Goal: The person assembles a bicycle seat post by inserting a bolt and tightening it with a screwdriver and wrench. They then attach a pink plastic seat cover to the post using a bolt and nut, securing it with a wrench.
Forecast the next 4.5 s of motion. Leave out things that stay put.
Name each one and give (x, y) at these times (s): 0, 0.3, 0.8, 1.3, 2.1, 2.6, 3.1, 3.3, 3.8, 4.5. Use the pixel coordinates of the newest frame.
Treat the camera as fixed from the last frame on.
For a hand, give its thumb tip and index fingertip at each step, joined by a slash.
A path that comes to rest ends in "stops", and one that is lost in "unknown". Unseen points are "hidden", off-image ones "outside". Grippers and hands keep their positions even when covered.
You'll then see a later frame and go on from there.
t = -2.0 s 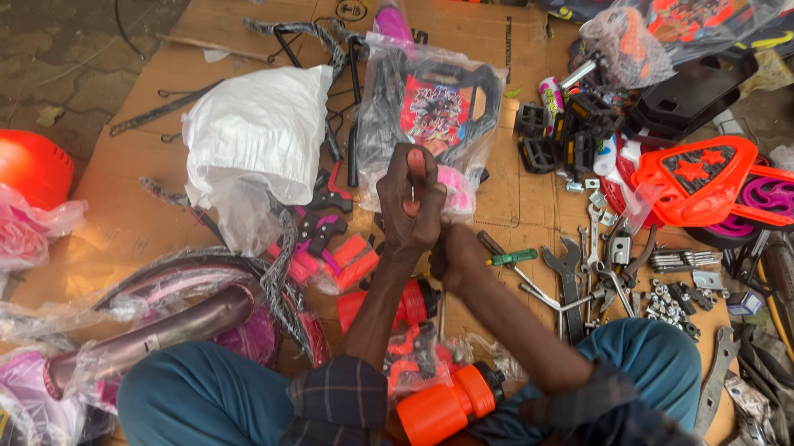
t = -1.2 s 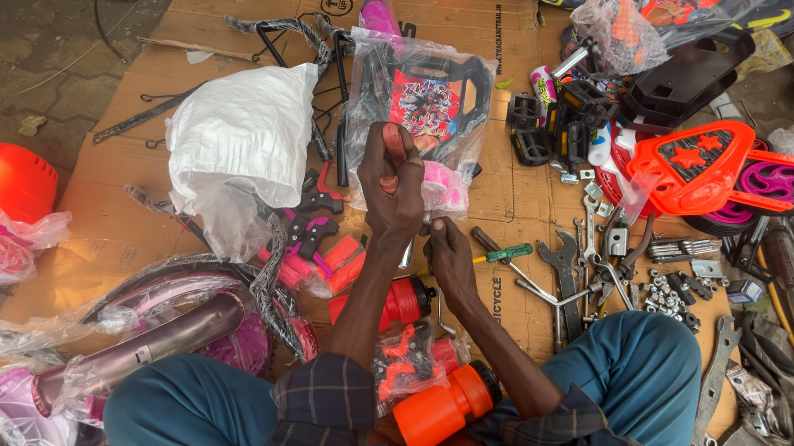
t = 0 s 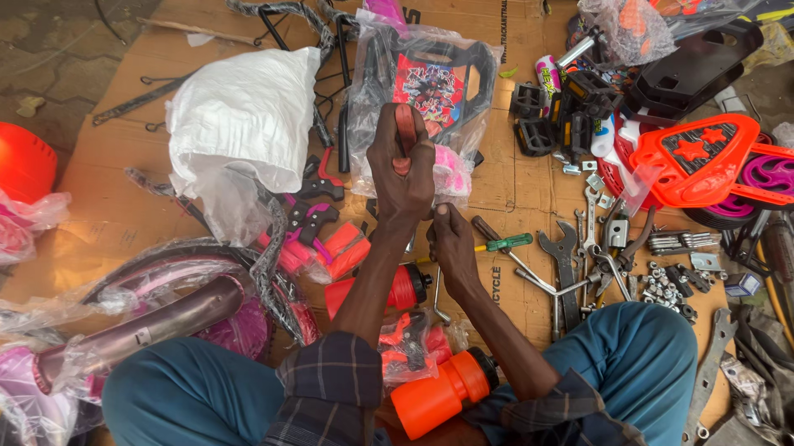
long silver ring wrench: (437, 282) (432, 293) (457, 263) (432, 275) (450, 262) (432, 274) (447, 262) (448, 262) (439, 271) (450, 262)
pink and white bicycle seat with backrest and post: (422, 114) (425, 113) (423, 109) (421, 109) (423, 102) stops
left hand: (418, 134)/(418, 136) (417, 134)/(416, 130) (426, 142)/(423, 134) (420, 139)/(420, 134) (424, 144)/(422, 136) (422, 136)/(419, 132) (427, 144)/(422, 136) (424, 138)/(419, 135) (422, 136)/(418, 133) (427, 151)/(424, 141)
right hand: (444, 204)/(427, 224) (442, 200)/(429, 224) (440, 192)/(453, 201) (445, 201)/(434, 223) (442, 186)/(446, 198) (442, 199)/(433, 223) (438, 190)/(444, 201) (442, 187)/(445, 202) (441, 192)/(430, 216) (438, 187)/(445, 201)

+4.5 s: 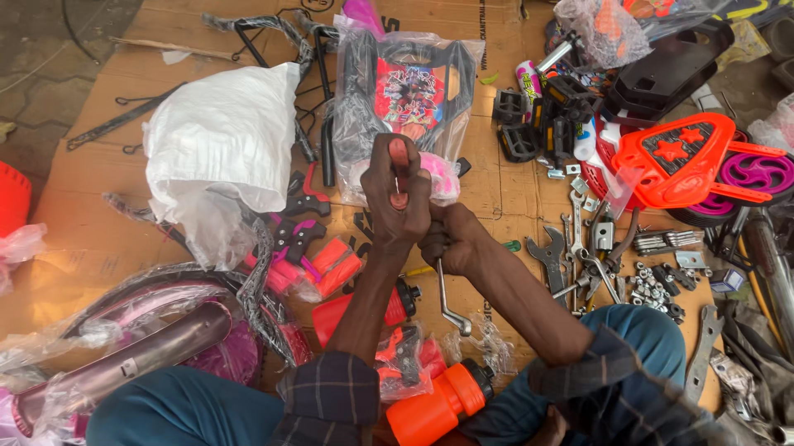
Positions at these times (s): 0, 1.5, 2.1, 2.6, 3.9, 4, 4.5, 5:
red-handled pliers: (398, 172) (284, 230) stops
long silver ring wrench: (442, 284) (511, 310) stops
pink and white bicycle seat with backrest and post: (407, 119) (448, 138) (425, 163) (432, 170) (446, 163) (446, 163) (446, 161) (444, 154)
left hand: (412, 174)/(407, 166) (413, 144)/(392, 136) (372, 192)/(363, 193) (392, 199)/(381, 169) (416, 164)/(405, 167) (416, 165)/(407, 171) (411, 164)/(402, 163) (405, 164)/(400, 157)
right hand: (426, 203)/(434, 217) (418, 221)/(421, 224) (489, 197)/(465, 187) (471, 195)/(484, 165) (495, 164)/(480, 182) (497, 166)/(481, 182) (498, 170)/(481, 186) (493, 165)/(476, 168)

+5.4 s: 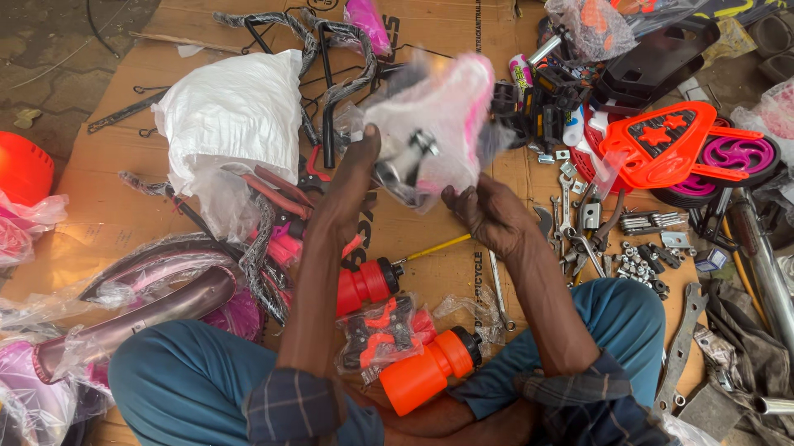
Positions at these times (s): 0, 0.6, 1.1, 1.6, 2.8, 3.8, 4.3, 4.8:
pink and white bicycle seat with backrest and post: (428, 130) (407, 162) (427, 157) (429, 131) (533, 107) outside stops
left hand: (368, 133)/(382, 145) (402, 202)/(387, 190) (448, 203)/(424, 165) (463, 204)/(442, 168) (374, 218)/(343, 198) (374, 213)/(361, 197) (336, 218)/(328, 206) (238, 194)/(195, 180)
right hand: (469, 171)/(450, 174) (441, 170)/(455, 147) (521, 101)/(557, 79) (490, 180)/(519, 141) (623, 209)/(608, 189) (520, 105)/(518, 99) (431, 266)/(424, 256) (457, 277)/(454, 266)

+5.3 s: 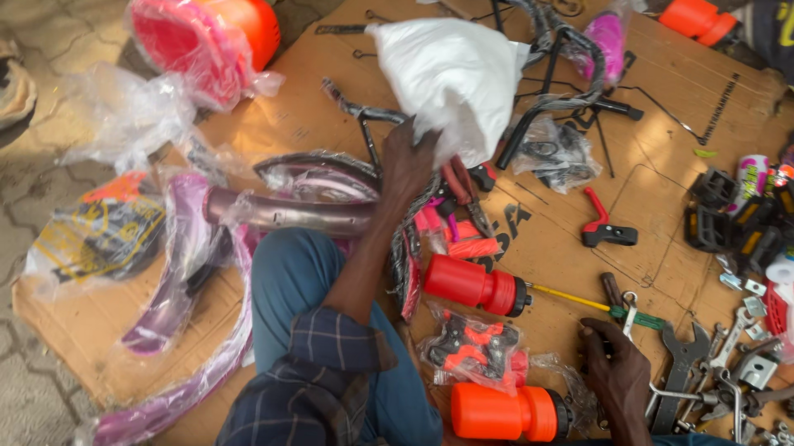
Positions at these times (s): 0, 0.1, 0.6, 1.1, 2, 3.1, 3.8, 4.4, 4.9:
white plastic bag: (449, 82) (446, 72) (430, 72) stops
red water bottle with black cap: (474, 286) (474, 286) (474, 286) (461, 283) (684, 387) (673, 369) stops
magenta mudguard in plastic wrap: (186, 390) (186, 390) (186, 390) (186, 390) (183, 197) (584, 201) (564, 220) (517, 197) (528, 212)
left hand: (432, 128)/(418, 117) (421, 110)/(415, 100) (258, 150)/(231, 125) (259, 294)/(250, 280) (238, 243)/(225, 217) (638, 298)/(636, 263) (613, 245)/(609, 230) (535, 138)/(542, 151) (516, 129)/(522, 141)
right hand: (589, 331)/(589, 324) (589, 330)/(588, 323) (590, 328)/(592, 321) (454, 316)/(473, 264) (587, 351)/(598, 304) (533, 313)/(583, 297) (529, 314)/(568, 303) (541, 328)/(557, 302) (602, 316)/(561, 292)

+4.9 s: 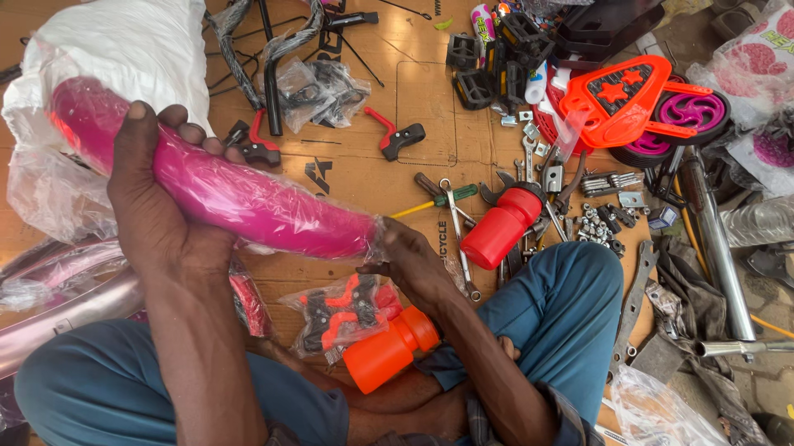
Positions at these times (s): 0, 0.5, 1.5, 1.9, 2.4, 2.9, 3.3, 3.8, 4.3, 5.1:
magenta mudguard in plastic wrap: (211, 183) (260, 145) (276, 165) (295, 173) (304, 178) (303, 195) (307, 191) (308, 196) (313, 187) (285, 149)
left hand: (134, 110)/(172, 118) (309, 139)/(294, 130) (308, 166)/(297, 159) (313, 162)/(299, 156) (318, 163)/(310, 162) (311, 164)/(302, 164) (316, 161)/(306, 162) (311, 163)/(304, 161) (321, 163)/(314, 159) (318, 162)/(300, 152)
right hand: (392, 227)/(362, 225) (401, 248)/(392, 240) (599, 213)/(602, 209) (624, 197)/(622, 194) (579, 194)/(577, 189) (575, 194)/(570, 188) (567, 197)/(568, 190) (610, 190)/(609, 189) (585, 204)/(585, 202) (584, 209)/(584, 202)

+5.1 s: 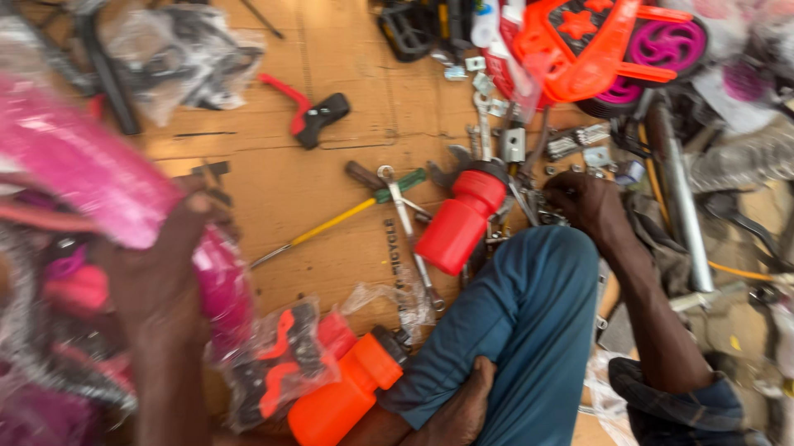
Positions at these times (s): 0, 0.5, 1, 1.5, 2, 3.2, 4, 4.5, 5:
magenta mudguard in plastic wrap: (124, 198) (90, 225) (105, 264) (92, 279) (115, 263) (132, 263) (152, 255) (152, 260) (176, 272)
handful of small nuts and bolts: hidden (584, 210) (271, 258) (264, 240) stops
left hand: (194, 202)/(163, 184) (152, 224)/(168, 189) (210, 300)/(205, 262) (208, 300)/(195, 271) (226, 298)/(233, 277) (227, 315)/(233, 307) (232, 292)/(241, 290) (234, 294)/(242, 291) (248, 367)/(258, 326)
right hand: (550, 194)/(549, 185) (575, 203)/(577, 194) (295, 238)/(286, 228) (358, 212)/(348, 199) (310, 246)/(314, 234) (254, 298)/(238, 286) (253, 296)/(238, 273) (265, 281)/(260, 273) (305, 270)/(310, 261)

